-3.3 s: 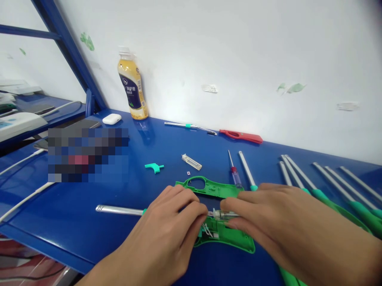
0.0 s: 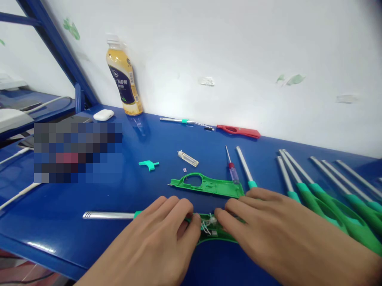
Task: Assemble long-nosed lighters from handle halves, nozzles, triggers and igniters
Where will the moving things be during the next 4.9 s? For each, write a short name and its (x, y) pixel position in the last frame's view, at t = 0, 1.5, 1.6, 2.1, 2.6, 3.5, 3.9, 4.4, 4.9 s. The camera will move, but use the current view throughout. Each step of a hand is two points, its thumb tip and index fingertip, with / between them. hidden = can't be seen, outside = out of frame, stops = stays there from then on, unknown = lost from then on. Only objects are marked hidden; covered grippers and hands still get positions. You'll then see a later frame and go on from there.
green lighter body with long metal nozzle: (203, 227) (205, 229) (205, 229) (205, 230) (207, 228) (197, 230) (197, 230) (193, 234) (194, 231)
green handle cover half: (207, 186) (207, 186) (207, 186) (207, 186) (207, 184) (207, 181) (212, 193) (210, 222) (209, 229)
clear lighter fuel tank with valve: (220, 220) (224, 222) (225, 222) (222, 224) (230, 225) (230, 225) (230, 225) hidden hidden
left hand: (182, 228)/(190, 238) (187, 224)/(193, 230) (186, 225)/(193, 232) (184, 223)/(196, 234) (187, 228)/(198, 226) (143, 203)/(185, 195) (133, 199)/(174, 177) (159, 212)/(177, 201) (162, 216)/(170, 225)
right hand: (230, 221)/(222, 228) (242, 227)/(220, 225) (245, 231)/(218, 224) (241, 226)/(232, 236) unknown

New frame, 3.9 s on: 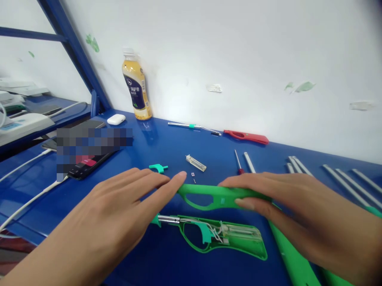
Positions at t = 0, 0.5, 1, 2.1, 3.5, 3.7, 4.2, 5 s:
green lighter body with long metal nozzle: (206, 234) (203, 237) (202, 235) (204, 224) (215, 219) (212, 221) (213, 222) (205, 195)
green handle cover half: (222, 197) (222, 225) (218, 233) (218, 223) (235, 225) (233, 225) (233, 227) (228, 196)
left hand: (146, 200)/(185, 180) (169, 213)/(186, 204) (171, 217)/(178, 227) (155, 214)/(176, 221) (158, 198)/(191, 198) (161, 201)/(191, 204) (158, 202)/(188, 207) (180, 203)/(200, 172)
right hand: (243, 199)/(219, 185) (238, 232)/(227, 222) (219, 246)/(224, 231) (223, 223)/(218, 218) (249, 225)/(222, 212) (242, 219)/(222, 208) (246, 219)/(221, 205) (227, 184)/(219, 183)

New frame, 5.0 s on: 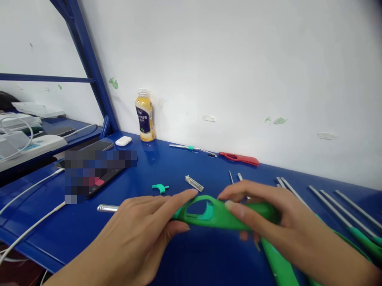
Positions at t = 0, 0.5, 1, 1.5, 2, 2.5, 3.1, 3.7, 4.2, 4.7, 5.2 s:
green lighter body with long metal nozzle: (203, 214) (199, 210) (202, 231) (196, 227) (195, 231) (195, 246) (195, 244) (185, 244) (185, 244) (190, 237) (189, 237)
green handle cover half: (222, 214) (214, 206) (215, 226) (211, 222) (208, 226) (206, 247) (204, 245) (198, 245) (198, 245) (200, 241) hidden
small purple and red screwdriver: (232, 180) (232, 180) (232, 180) (232, 180) (232, 180) (232, 180) (235, 194) (231, 196) (219, 219) (233, 243) (238, 261)
left hand: (184, 218)/(199, 193) (181, 214)/(191, 199) (202, 232)/(202, 225) (192, 231)/(192, 232) (192, 234)/(188, 243) (189, 247)/(190, 255) (190, 233)/(195, 239) (174, 205)/(179, 211) (172, 197)/(176, 203) (180, 207)/(188, 211) (166, 217)/(186, 226)
right hand: (219, 203)/(215, 203) (219, 222)/(214, 203) (221, 236)/(211, 226) (210, 239)/(205, 209) (206, 250)/(202, 228) (235, 185)/(242, 192) (239, 200)/(236, 210) (244, 199)/(224, 196) (218, 234)/(214, 227) (227, 244)/(223, 237) (225, 252)/(208, 244)

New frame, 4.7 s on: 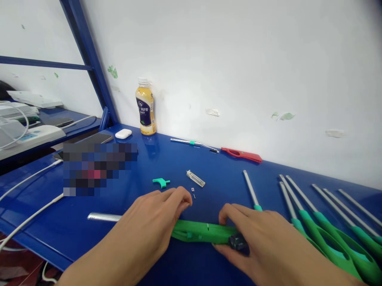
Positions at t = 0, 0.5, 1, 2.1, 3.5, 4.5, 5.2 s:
green lighter body with long metal nozzle: (191, 231) (190, 231) (189, 237) (188, 241) (189, 229) (182, 234) (179, 227)
small purple and red screwdriver: (240, 241) (245, 260) hidden hidden (304, 217) hidden hidden
tiny metal screw: hidden hidden (208, 225) (220, 241) hidden hidden hidden
left hand: (182, 202)/(189, 206) (168, 211)/(187, 221) (203, 219)/(214, 227) (212, 236)/(230, 237) (227, 232)/(250, 233) (223, 256)/(236, 240) (211, 242)/(226, 223)
right hand: (228, 239)/(225, 233) (226, 247)/(209, 238) (303, 182)/(283, 230) (285, 178)/(281, 233) (274, 213)/(244, 206) (266, 220)/(222, 197) (250, 214)/(234, 202)

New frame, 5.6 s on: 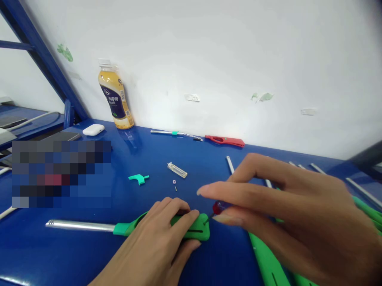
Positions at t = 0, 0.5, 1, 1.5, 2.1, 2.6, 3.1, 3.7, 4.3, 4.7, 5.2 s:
green lighter body with long metal nozzle: (160, 225) (159, 225) (159, 225) (159, 225) (158, 225) (162, 221) (161, 225) (161, 220) (163, 224) (167, 225) (166, 219)
small purple and red screwdriver: (218, 209) (216, 204) (214, 215) (216, 207) (221, 207) (220, 211) (242, 207) (280, 198) (236, 202) (244, 216) (246, 218)
left hand: (188, 232)/(198, 219) (190, 234)/(200, 223) (188, 234)/(199, 226) (188, 232)/(198, 222) (185, 231)/(196, 217) (188, 232)/(202, 214) (192, 227)/(200, 220) (186, 224)/(198, 214) (180, 226)/(194, 214) (176, 233)/(190, 216) (171, 212)/(187, 207)
right hand: (224, 203)/(200, 197) (238, 200)/(192, 190) (235, 205)/(190, 209) (217, 202)/(197, 198) (216, 204)/(198, 199) (208, 218)/(196, 212) (217, 261)/(189, 246) (275, 174)/(258, 164) (214, 203)/(210, 220) (237, 215)/(199, 216) (205, 251)/(195, 210)

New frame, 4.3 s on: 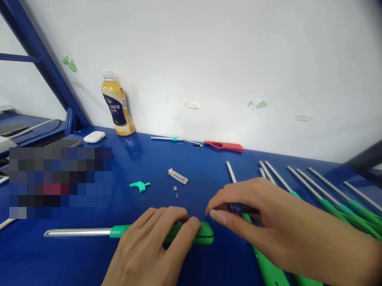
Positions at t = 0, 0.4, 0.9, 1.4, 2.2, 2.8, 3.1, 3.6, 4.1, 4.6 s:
small purple and red screwdriver: (238, 208) (246, 222) (247, 224) (257, 216) (241, 216) (231, 215) (249, 168) (225, 193) (225, 193) (223, 217)
left hand: (183, 234)/(196, 222) (178, 242)/(192, 223) (173, 220)/(189, 214) (185, 236)/(199, 216) (186, 229)/(198, 224) (179, 224)/(200, 199) (182, 234)/(200, 211) (184, 239)/(202, 214) (183, 239)/(203, 214) (186, 238)/(205, 225)
right hand: (216, 210)/(213, 227) (239, 221)/(202, 224) (208, 260)/(197, 218) (202, 253)/(203, 224) (198, 264)/(209, 231) (198, 218)/(230, 237) (231, 177)/(211, 167) (209, 198)/(205, 189) (210, 198)/(209, 190) (209, 226)/(188, 213)

